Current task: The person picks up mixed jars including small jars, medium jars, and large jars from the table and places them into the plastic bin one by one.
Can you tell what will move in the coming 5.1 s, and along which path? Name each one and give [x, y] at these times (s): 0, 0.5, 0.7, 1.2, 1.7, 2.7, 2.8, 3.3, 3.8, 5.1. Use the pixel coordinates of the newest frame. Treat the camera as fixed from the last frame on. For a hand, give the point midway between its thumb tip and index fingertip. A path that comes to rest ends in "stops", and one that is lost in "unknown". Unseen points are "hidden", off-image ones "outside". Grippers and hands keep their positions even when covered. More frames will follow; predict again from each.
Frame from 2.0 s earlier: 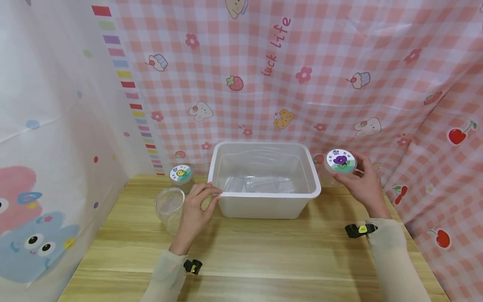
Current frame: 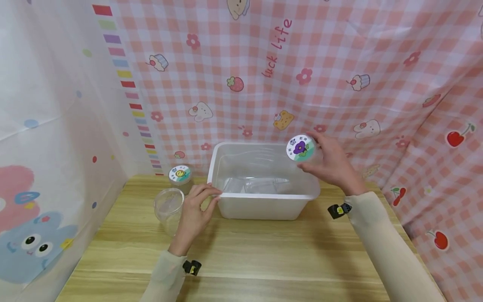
small clear jar with purple flower label: [303, 151] [297, 151] [294, 152] [247, 173] stops
left hand: [221, 193] [221, 193] [221, 193] [221, 193] [220, 193] [221, 193] [220, 193] [221, 193] [221, 193] [203, 189]
right hand: [299, 150] [294, 150] [291, 152] [291, 153] [291, 156] [296, 178] [296, 180] [294, 194] stops

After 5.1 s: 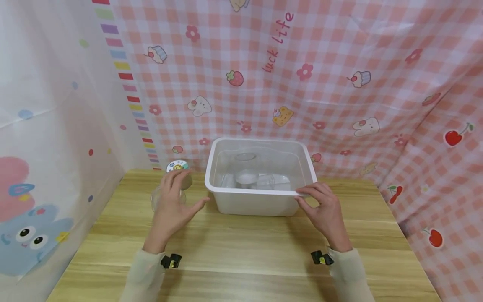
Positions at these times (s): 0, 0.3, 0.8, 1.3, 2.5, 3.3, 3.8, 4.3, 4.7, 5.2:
large clear plastic jar: [160, 200] [160, 200] [173, 205] [172, 205] [174, 198] [174, 184] [174, 177] [179, 166] [190, 159] [211, 152]
left hand: [201, 184] [188, 184] [173, 188] [171, 195] [175, 189] [175, 179] [177, 173] [184, 162] [196, 157] [215, 151]

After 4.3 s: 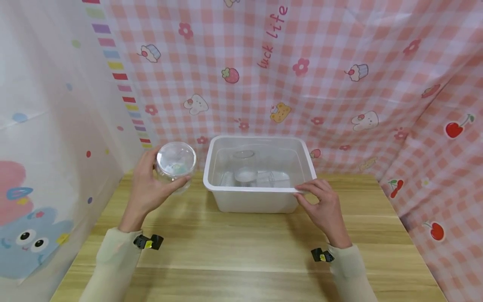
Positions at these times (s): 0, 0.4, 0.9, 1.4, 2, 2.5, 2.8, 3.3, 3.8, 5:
large clear plastic jar: [176, 166] [187, 158] [207, 150] [233, 150] [245, 160] [246, 176] stops
left hand: [181, 161] [193, 156] [212, 150] [235, 151] [244, 155] [228, 150] [218, 147] [196, 144] [183, 147] [176, 169]

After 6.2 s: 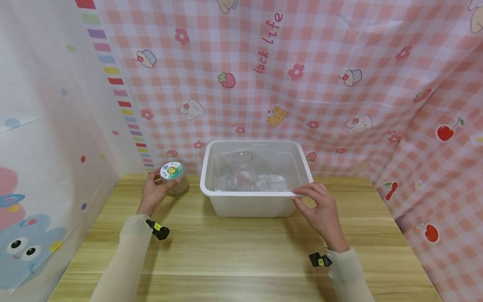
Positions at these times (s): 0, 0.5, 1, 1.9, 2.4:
small clear jar with yellow flower label: [174, 177] [174, 172] [177, 168] [187, 155] [200, 147]
left hand: [172, 172] [173, 168] [174, 163] [185, 152] [200, 146]

